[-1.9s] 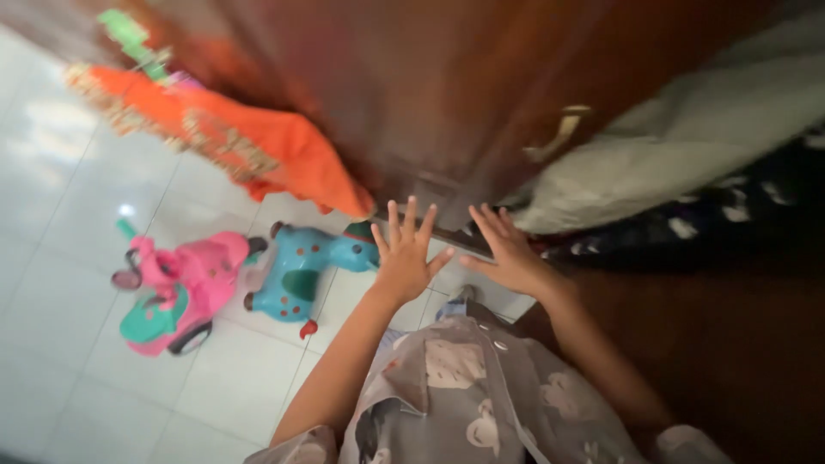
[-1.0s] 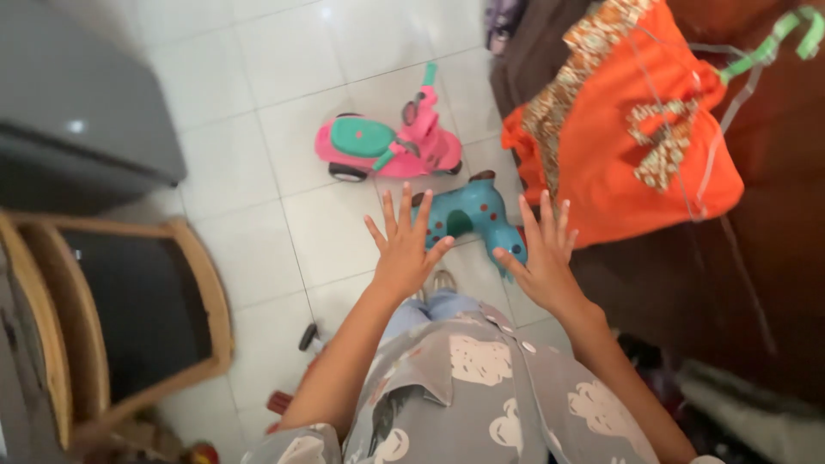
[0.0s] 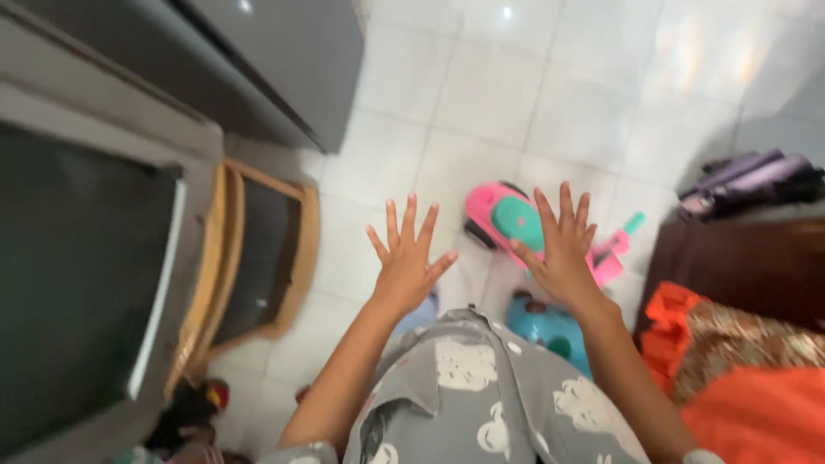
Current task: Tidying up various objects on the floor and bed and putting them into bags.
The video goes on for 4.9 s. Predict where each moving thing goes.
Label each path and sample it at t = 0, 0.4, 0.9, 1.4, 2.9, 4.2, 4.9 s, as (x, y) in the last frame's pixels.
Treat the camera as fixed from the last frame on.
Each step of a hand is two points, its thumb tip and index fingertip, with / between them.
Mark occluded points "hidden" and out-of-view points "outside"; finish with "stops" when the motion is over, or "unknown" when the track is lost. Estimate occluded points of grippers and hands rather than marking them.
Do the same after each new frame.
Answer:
left hand: (456, 257)/(433, 206) (428, 138)/(406, 96) outside outside outside outside outside
right hand: (511, 245)/(537, 194) (494, 139)/(524, 94) outside outside outside outside outside

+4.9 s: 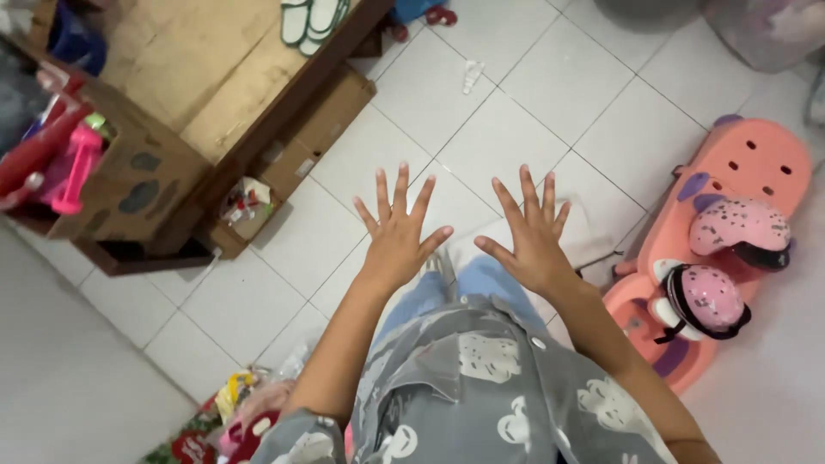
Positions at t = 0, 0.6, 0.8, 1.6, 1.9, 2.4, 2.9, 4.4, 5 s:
left hand: (453, 231)/(430, 180) outside outside outside outside outside outside outside outside
right hand: (475, 244)/(496, 184) outside outside outside outside outside outside outside outside

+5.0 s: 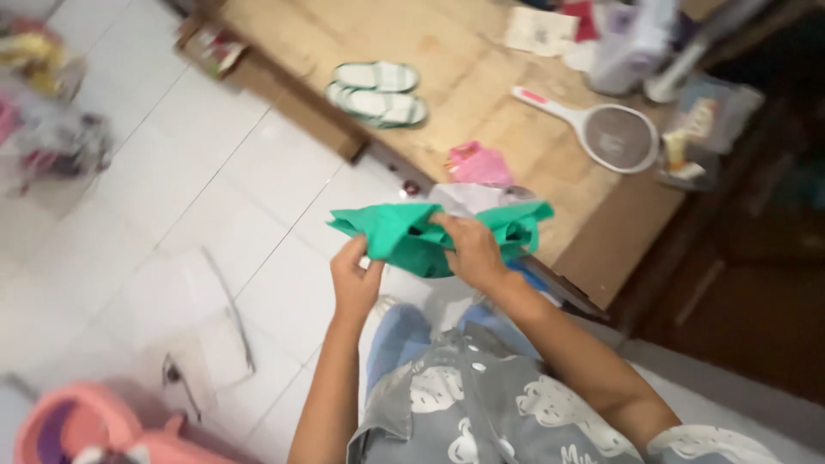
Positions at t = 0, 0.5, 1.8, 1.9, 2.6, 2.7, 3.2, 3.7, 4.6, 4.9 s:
green tote bag: (428, 235) (276, 279) outside outside outside outside outside outside outside outside
left hand: (382, 253)/(378, 247) (270, 313)/(257, 312) outside outside outside outside outside outside outside outside
right hand: (445, 249)/(434, 220) (283, 297)/(250, 295) outside outside outside outside outside outside outside outside

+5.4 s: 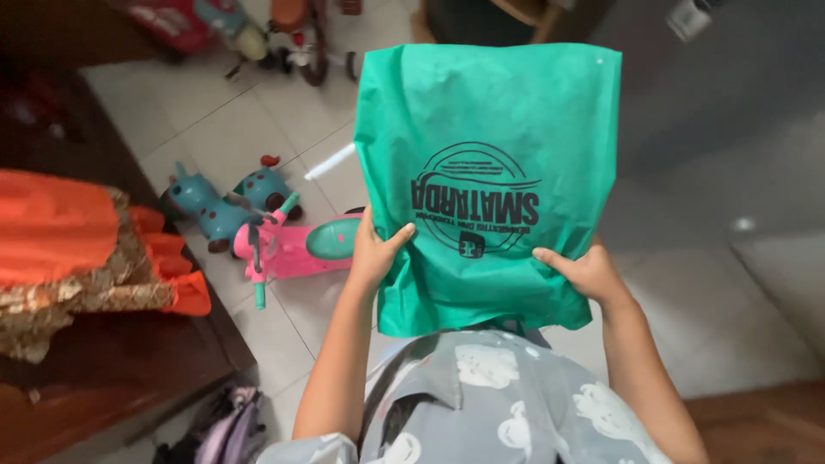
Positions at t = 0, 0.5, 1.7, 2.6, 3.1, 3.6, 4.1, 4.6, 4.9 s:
green tote bag: (483, 187) (487, 172) (154, 166) outside outside outside outside outside outside
left hand: (411, 227)/(388, 193) (411, 218)/(386, 184) (116, 221)/(96, 218) outside outside outside outside outside outside
right hand: (539, 252)/(546, 228) (543, 237)/(548, 207) (175, 135)/(173, 111) outside outside outside outside outside outside

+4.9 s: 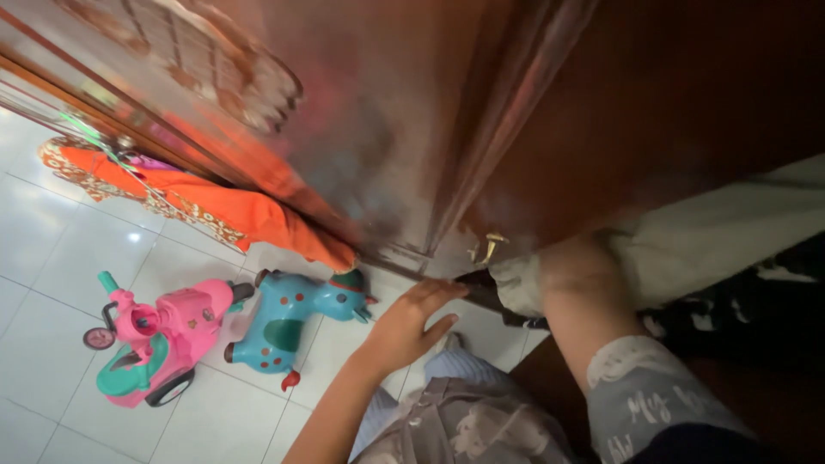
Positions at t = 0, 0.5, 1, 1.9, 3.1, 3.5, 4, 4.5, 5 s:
green tote bag: (508, 226) (483, 274) (474, 287) (474, 287) hidden hidden hidden hidden hidden
dark wooden wardrobe door: (767, 387) (767, 387) (767, 387) outside (721, 345) (706, 360) (668, 327) (668, 327) hidden
left hand: (453, 322)/(463, 290) (447, 327)/(459, 295) (418, 367)/(444, 331) (450, 462)/(480, 444) (527, 215)/(623, 239) (533, 215)/(628, 229) (440, 307)/(449, 278) (248, 434)/(218, 399) outside
right hand: (490, 215)/(496, 198) (494, 203)/(498, 188) (522, 371)/(566, 353) outside (489, 290)/(501, 284) (504, 279)/(504, 275) (470, 320)/(485, 300) (257, 440)/(253, 401) outside

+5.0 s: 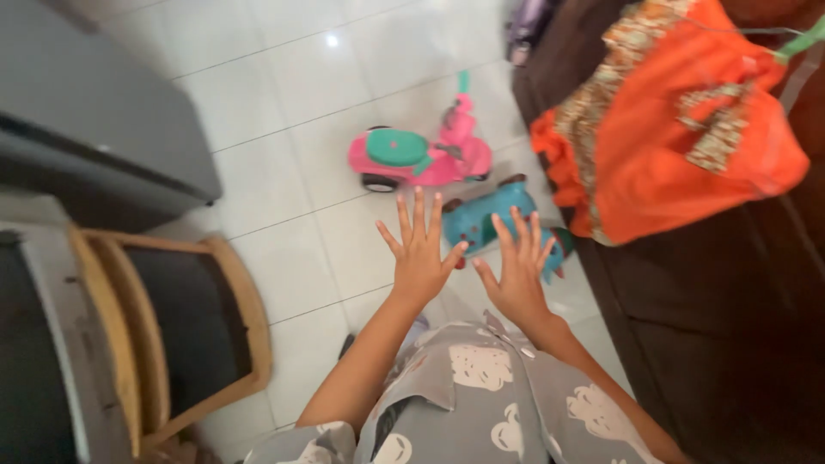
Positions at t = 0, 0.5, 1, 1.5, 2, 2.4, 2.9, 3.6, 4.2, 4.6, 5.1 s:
left hand: (468, 246)/(438, 198) (346, 211)/(305, 178) (281, 71)/(237, 39) outside outside outside outside outside outside outside outside
right hand: (474, 263)/(495, 219) (367, 201)/(371, 154) (309, 57)/(309, 12) outside outside outside outside outside outside outside outside

